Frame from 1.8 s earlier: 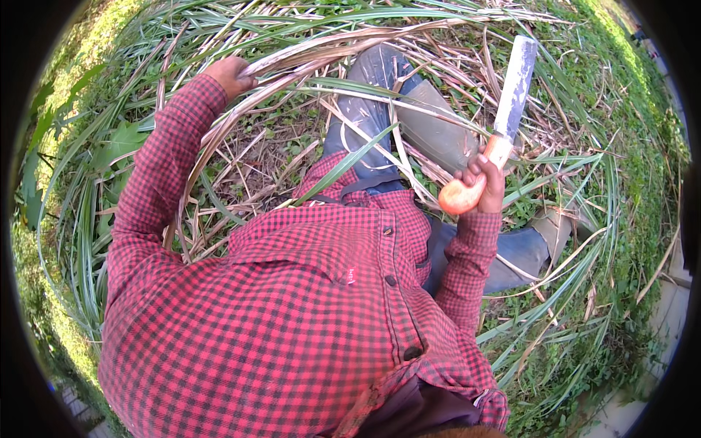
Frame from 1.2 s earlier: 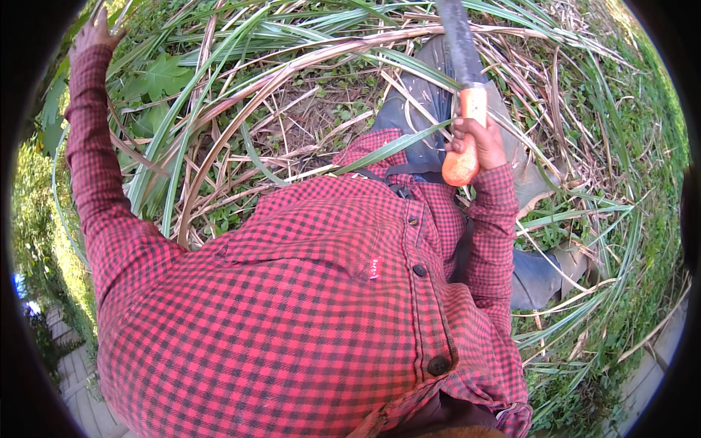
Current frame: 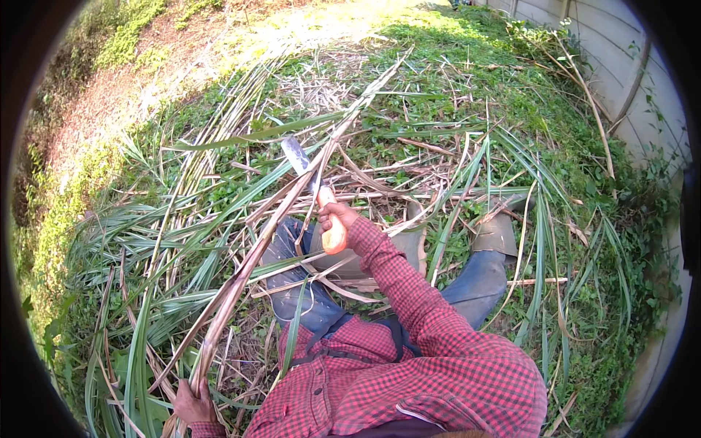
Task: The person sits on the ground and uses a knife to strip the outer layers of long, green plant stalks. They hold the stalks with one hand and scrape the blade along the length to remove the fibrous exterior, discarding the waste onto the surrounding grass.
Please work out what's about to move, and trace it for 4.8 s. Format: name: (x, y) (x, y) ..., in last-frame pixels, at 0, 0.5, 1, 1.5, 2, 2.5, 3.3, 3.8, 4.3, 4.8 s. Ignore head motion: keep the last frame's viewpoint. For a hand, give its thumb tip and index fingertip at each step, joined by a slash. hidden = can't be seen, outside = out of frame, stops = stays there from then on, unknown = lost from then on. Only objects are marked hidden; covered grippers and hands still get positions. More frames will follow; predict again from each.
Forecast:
machete with orange handle: (317, 186) (239, 221) (343, 139) (418, 208) (375, 221) (357, 225) (379, 215) (386, 217) (382, 212) (392, 200)
long cane stalk with dry sheaths: (279, 214) (212, 176) (298, 142) (306, 184) (298, 197) (299, 218) (294, 190) (296, 139) (251, 104) (251, 83)
green leafy cane top: hidden hidden hidden hidden hidden hidden hidden (169, 310) (102, 244) (89, 227)
left hand: (197, 379)/(185, 383) (172, 400)/(157, 397) (223, 246)/(210, 246) (274, 244)/(252, 229) (272, 267)/(246, 249) (260, 272)/(254, 262) (245, 259)/(236, 254) (205, 250)/(193, 256) (146, 187)/(133, 191) (139, 165)/(123, 170)
right hand: (324, 218)/(324, 216) (257, 261)/(254, 253) (322, 151)/(323, 154) (411, 232)/(415, 230) (389, 264)/(394, 245) (382, 271)/(386, 254) (401, 267)/(407, 247) (404, 269)/(411, 251) (402, 259)/(406, 242) outside

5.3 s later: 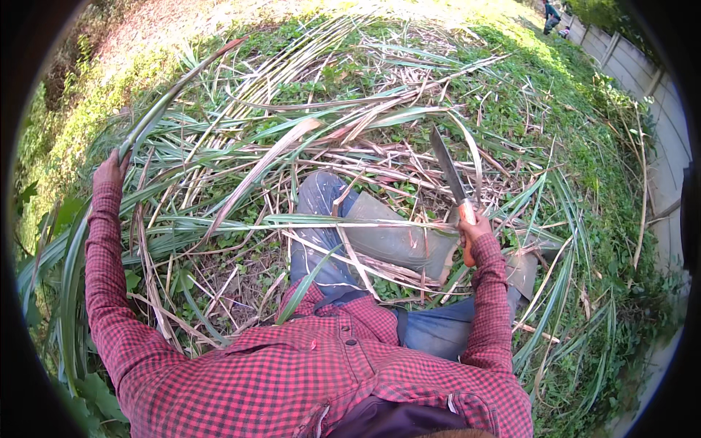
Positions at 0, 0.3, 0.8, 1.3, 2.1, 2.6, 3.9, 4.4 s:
machete with orange handle: (458, 192) (462, 209) (477, 212) (495, 212) (523, 241) (535, 226) (525, 229) (527, 236)
long cane stalk with dry sheaths: (405, 96) (405, 96) (405, 96) (405, 96) (405, 96) (405, 96) (414, 98) (444, 80)
green leafy cane top: (126, 148) (188, 224) (120, 320) hidden hidden hidden hidden hidden
long curved dry leaf strip: hidden hidden hidden hidden (367, 276) (385, 319) (418, 333) (418, 333)
left hand: (131, 152)/(121, 153) (192, 226)/(180, 227) (120, 321)/(117, 314) (320, 226)/(328, 197) (226, 225)/(220, 226) (258, 284)/(257, 276) (350, 127)/(336, 132) (376, 98)/(367, 95)
right hand: (460, 226)/(462, 217) (457, 241)/(460, 235) (466, 238)/(470, 235) (477, 238)/(485, 232) (507, 243)/(511, 244) (511, 238)/(515, 240) (497, 244)/(502, 244) (500, 244)/(505, 246)

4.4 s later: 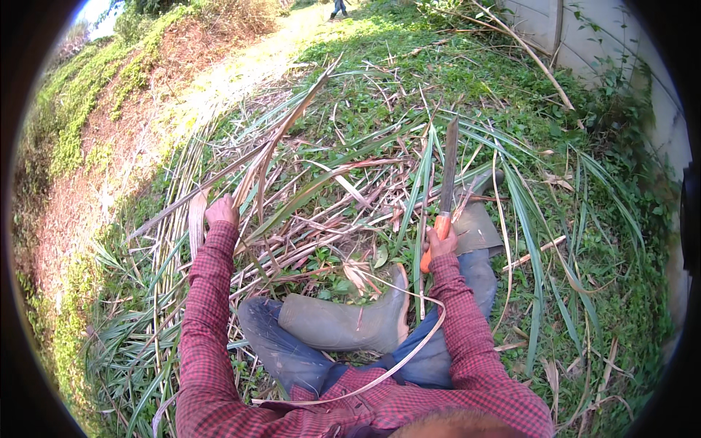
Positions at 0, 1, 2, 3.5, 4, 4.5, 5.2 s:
machete with orange handle: (447, 197) (302, 290) (342, 179) (352, 263) (307, 254) (327, 199) (331, 167)
long cane stalk with dry sheaths: (274, 142) (272, 276) (289, 245) (281, 301) (269, 294) (282, 268) (283, 259)
long curved dry leaf strip: (400, 367) (400, 367) (400, 367) (464, 340) (436, 333) (417, 319) (414, 300)
left hand: (236, 206)/(229, 208) (263, 347)/(258, 348) (280, 344)/(273, 347) (278, 370)/(287, 379) (270, 364)/(261, 368) (269, 365)/(260, 369) (267, 380)/(260, 384)
right hand: (430, 227)/(437, 223) (359, 282)/(352, 269) (361, 200)/(365, 188) (411, 253)/(400, 240) (350, 237)/(342, 228) (359, 198)/(357, 192) (351, 183)/(355, 175)

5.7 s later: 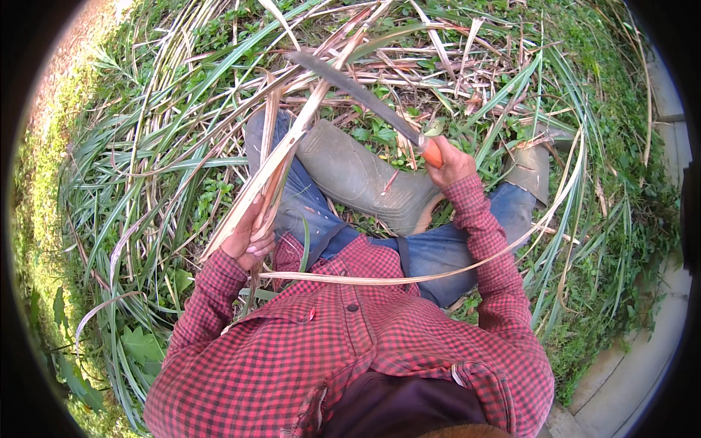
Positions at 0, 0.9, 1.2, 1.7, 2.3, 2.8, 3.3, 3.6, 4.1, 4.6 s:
machete with orange handle: (372, 104) (338, 162) (383, 75) (355, 98) (349, 109) (355, 91) (344, 108) (388, 54) (433, 25) (451, 31)
long cane stalk with dry sheaths: (315, 99) (309, 123) (334, 82) (346, 71) (362, 83) (376, 63) (355, 53) (357, 66) (356, 74) (342, 76)
long curved dry leaf strip: (482, 263) (478, 266) (467, 239) (461, 239) (456, 246) (409, 188) (405, 148) (428, 167) (426, 163) (469, 218)
left hand: (257, 200)/(269, 216) (261, 196)/(278, 209) (265, 194)/(273, 215) (264, 201)/(270, 221) (285, 232)/(274, 207) (315, 180)/(300, 162) (289, 154)/(294, 165) (271, 193)/(284, 209) (249, 252)/(260, 272) (248, 250)/(259, 269)
right hand: (428, 158)/(434, 138) (427, 192)/(425, 172) (435, 122)/(441, 109) (430, 108)/(429, 91) (405, 151)/(408, 138) (400, 151)/(410, 137) (397, 161)/(403, 141) (417, 98)/(424, 92) (447, 55)/(453, 53) (458, 57)/(469, 53)

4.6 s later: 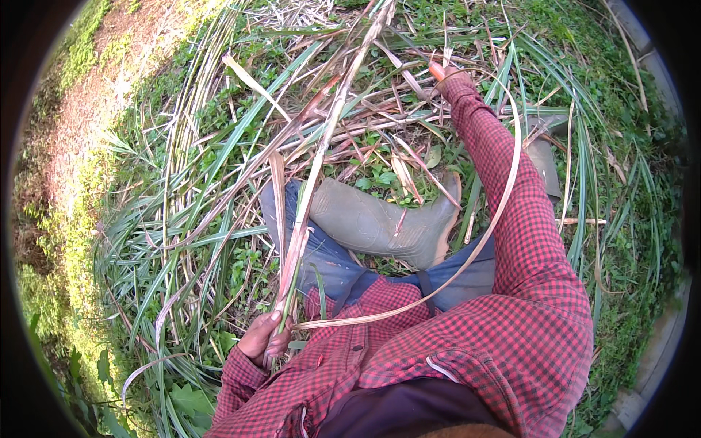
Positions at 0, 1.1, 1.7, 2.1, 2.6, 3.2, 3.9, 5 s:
machete with orange handle: (422, 57) (398, 80) (364, 103) (358, 95) (432, 86) (435, 110) (446, 137) (429, 152)
long cane stalk with dry sheaths: (329, 137) (324, 149) (330, 150) (330, 145) (327, 138) (342, 105) (358, 143) (368, 113)
long curved dry leaf strip: (487, 235) (501, 247) (504, 243) (515, 259) (507, 257) (487, 259) (445, 247) (462, 217)
left hand: (277, 306)/(290, 321) (282, 324)/(278, 323) (283, 328)/(278, 331) (280, 337)/(279, 340) (273, 328)/(267, 326) (325, 166)/(326, 183) (341, 198)/(331, 194) (343, 178)/(352, 189)
right hand: (436, 81)/(445, 73) (432, 103)/(430, 92) (418, 99)/(413, 85) (414, 96)/(409, 85) (453, 113)/(460, 102) (446, 168)/(454, 151) (444, 168)/(451, 158) (387, 162)/(385, 163)

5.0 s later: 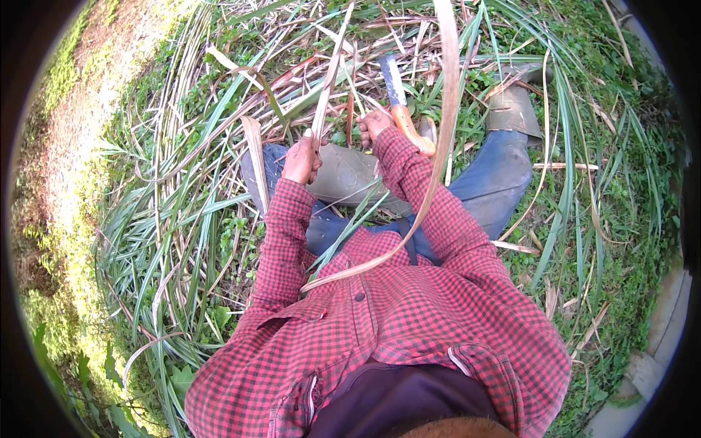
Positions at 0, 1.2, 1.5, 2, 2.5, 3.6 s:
machete with orange handle: (399, 104) (390, 95) (361, 74) (342, 71) (340, 107) (366, 73)
long cane stalk with dry sheaths: (332, 71) (318, 74) (321, 71) (320, 69) (331, 69) (370, 22)
long curved dry leaf strip: (440, 164) (470, 177) (475, 197) (475, 195) (484, 193) (444, 144)
left hand: (314, 133)/(325, 144) (293, 136)/(300, 151) (299, 136)/(307, 147) (297, 136)/(306, 150) (311, 138)/(320, 152) (364, 140)/(375, 158)
right hand: (359, 118)/(357, 119) (378, 126)/(398, 118) (391, 128)/(403, 112) (395, 94)/(395, 82) (405, 111)/(407, 100) (364, 119)/(368, 110)

